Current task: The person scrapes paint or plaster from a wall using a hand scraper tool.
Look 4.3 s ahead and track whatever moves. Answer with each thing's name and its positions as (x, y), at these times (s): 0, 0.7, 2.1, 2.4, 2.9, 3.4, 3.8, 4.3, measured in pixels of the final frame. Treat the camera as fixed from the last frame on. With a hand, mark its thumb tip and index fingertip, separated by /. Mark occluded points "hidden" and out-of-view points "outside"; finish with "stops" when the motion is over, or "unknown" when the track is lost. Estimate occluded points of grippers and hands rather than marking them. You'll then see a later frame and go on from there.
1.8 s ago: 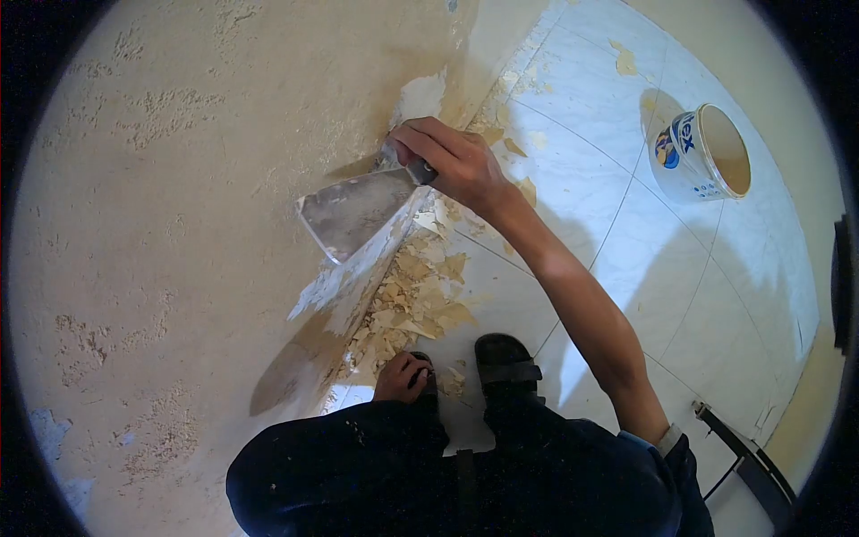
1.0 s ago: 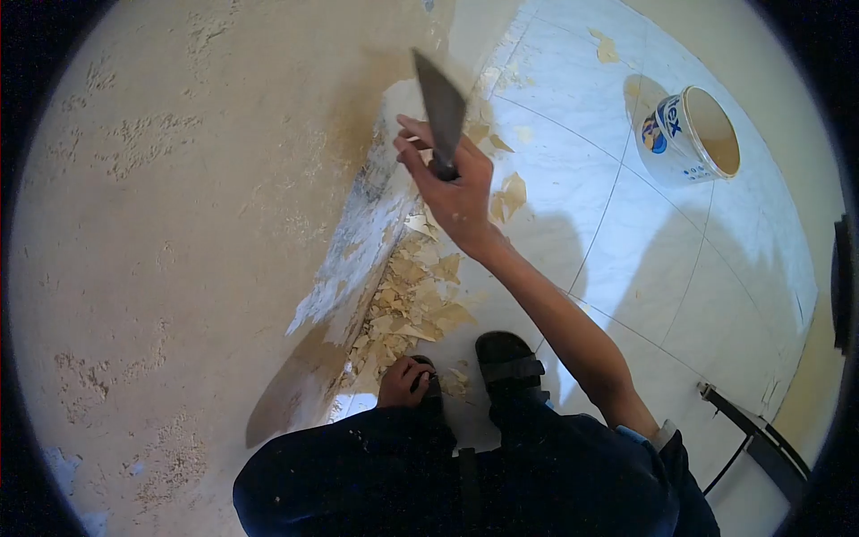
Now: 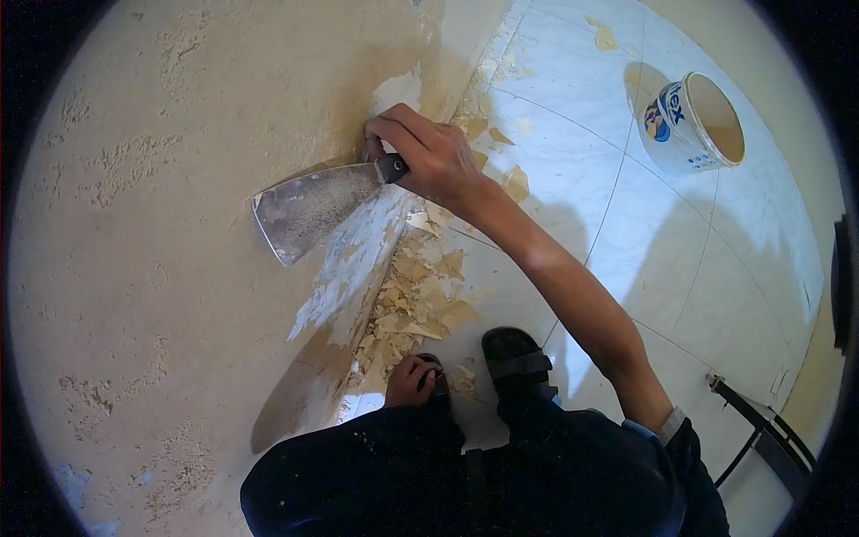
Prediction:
metal scraper with black handle: (344, 192) (362, 200) (351, 205) (348, 209) (425, 132) (418, 151) (434, 175) (383, 249)
right hand: (385, 148)/(373, 130) (393, 152)/(377, 136) (393, 154)/(378, 137) (388, 163)/(377, 144) (385, 155)/(395, 139) (393, 181)/(397, 174) (438, 213)/(438, 175) (408, 290)/(401, 234)

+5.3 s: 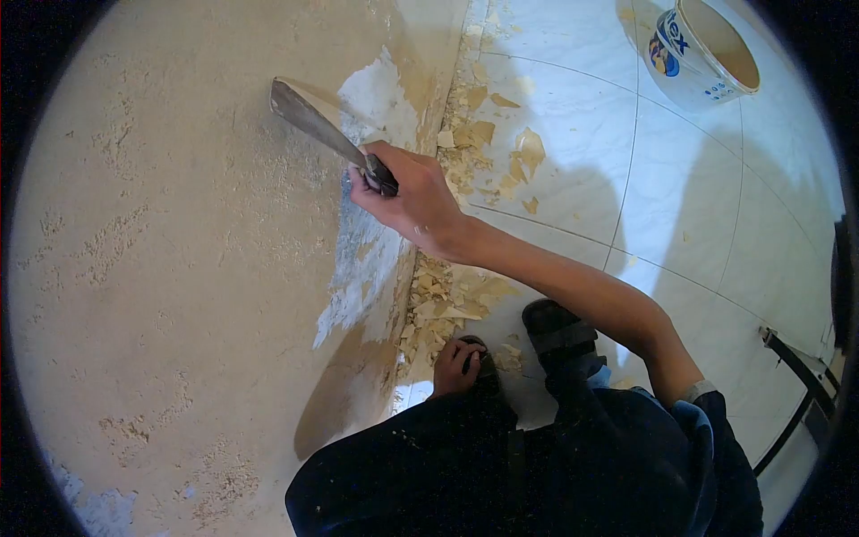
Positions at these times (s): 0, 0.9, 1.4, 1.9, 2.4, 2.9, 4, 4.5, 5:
metal scraper with black handle: (341, 145) (326, 163) (415, 132) (410, 120) (399, 118) (400, 117) (393, 113) (412, 125) (397, 118)
right hand: (355, 183)/(365, 162) (355, 190)/(360, 158) (384, 171)/(370, 173) (363, 162)/(356, 175) (348, 170)/(352, 178) (353, 170)/(353, 185) (349, 166)/(350, 184) (365, 174)/(369, 193) (346, 171)/(349, 181)

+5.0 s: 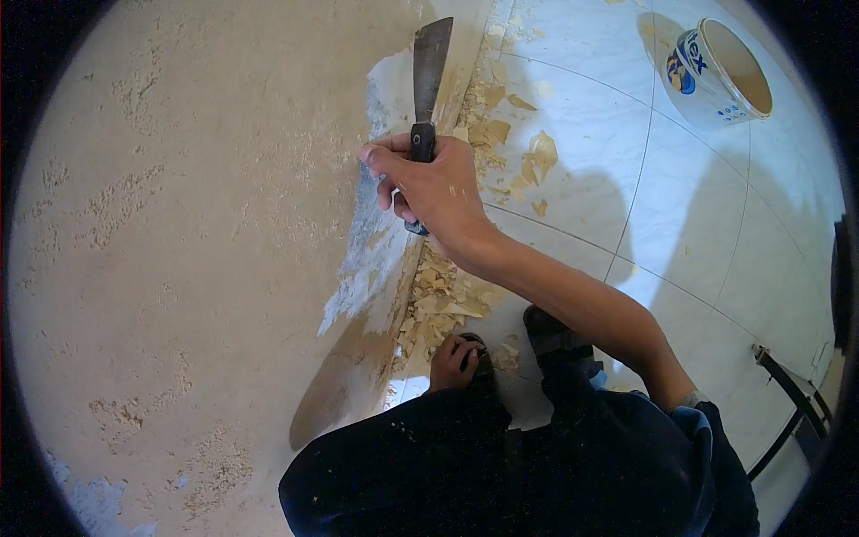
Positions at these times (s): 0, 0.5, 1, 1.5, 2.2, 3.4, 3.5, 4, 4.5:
metal scraper with black handle: (425, 107) (408, 131) (411, 116) (470, 177) (410, 199) (392, 133) (396, 204) (405, 187) (409, 202)
right hand: (369, 155)/(369, 166) (361, 181)/(384, 211) (365, 167)/(370, 175) (472, 229)/(466, 196) (451, 242)/(424, 201) (430, 200)/(404, 130) (433, 270)/(413, 209) (448, 245)/(420, 192) (437, 254)/(423, 201)

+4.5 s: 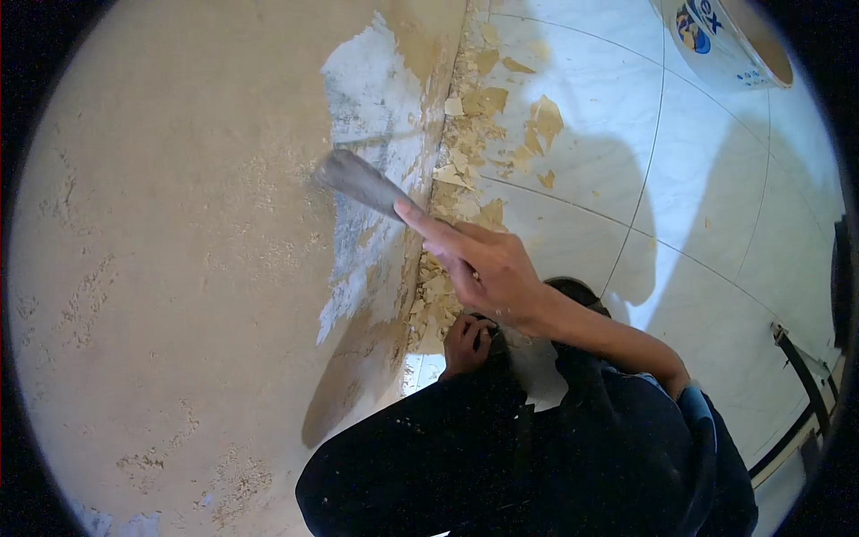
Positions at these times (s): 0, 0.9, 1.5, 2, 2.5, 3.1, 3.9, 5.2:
metal scraper with black handle: (391, 203) (395, 191) (392, 191) (389, 148) (385, 138) (383, 59) (471, 308) (485, 318)
left hand: (483, 328)/(488, 321) (485, 327)/(489, 321) (485, 329)/(490, 324) (485, 328)/(490, 323) (485, 328)/(490, 324) (484, 328)/(489, 323) (480, 301)/(498, 309) (496, 312)/(513, 318)
right hand: (429, 252)/(402, 203) (433, 237)/(404, 191) (450, 237)/(409, 200) (438, 197)/(413, 140) (432, 198)/(399, 135) (416, 124)/(398, 65) (374, 126)/(371, 92) (363, 36)/(387, 17)

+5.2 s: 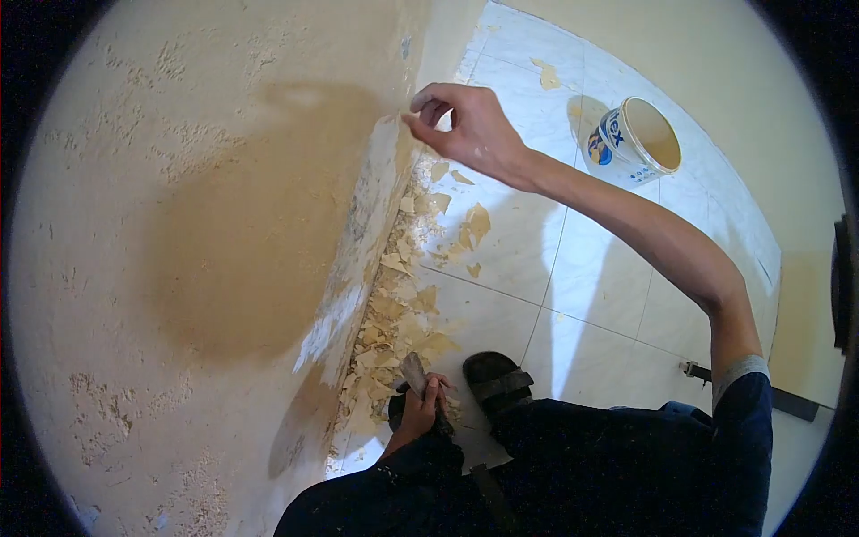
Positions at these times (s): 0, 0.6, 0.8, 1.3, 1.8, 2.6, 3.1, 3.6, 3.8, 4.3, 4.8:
right hand: (408, 124)/(420, 117) (423, 114)/(425, 118) (462, 129)/(465, 131) (414, 170)/(424, 164) (403, 123)/(411, 115) (399, 104)/(396, 113) (395, 105)/(400, 112) (418, 103)/(418, 116) (406, 108)/(405, 115) (393, 108)/(400, 120) (409, 109)/(404, 117)

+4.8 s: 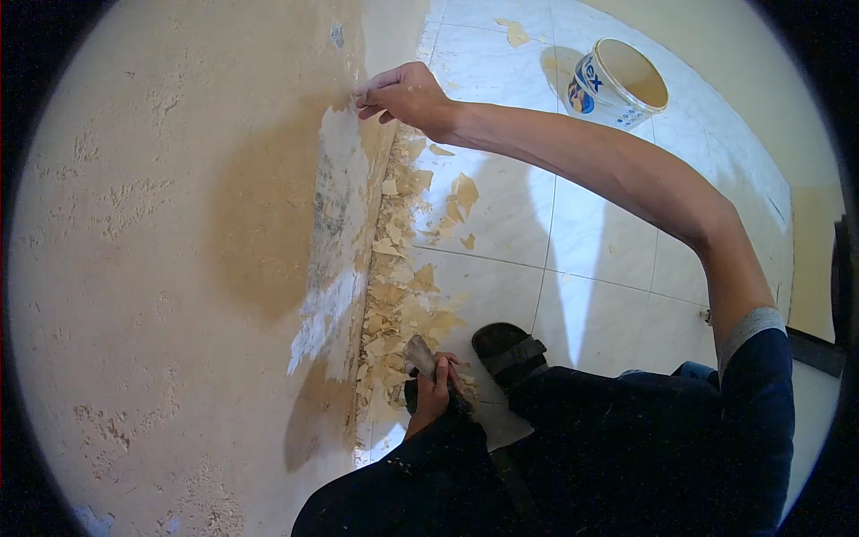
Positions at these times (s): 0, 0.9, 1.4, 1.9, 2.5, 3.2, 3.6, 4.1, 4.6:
metal scraper with black handle: (428, 365) (427, 365) (428, 365) (425, 363) (414, 210) (375, 174) (367, 124) (362, 176) (366, 172)
left hand: (442, 357)/(457, 362) (442, 357)/(456, 362) (441, 358)/(456, 362) (438, 357)/(455, 361) (439, 320)/(415, 296) (436, 374)/(431, 358) stops
right hand: (358, 95)/(356, 104) (341, 103)/(348, 109) (350, 103)/(348, 111) (441, 243)/(443, 231) (431, 256)/(428, 207) (400, 205)/(383, 166) (396, 186)/(378, 147) (402, 211)/(376, 190) (396, 186)/(377, 158)

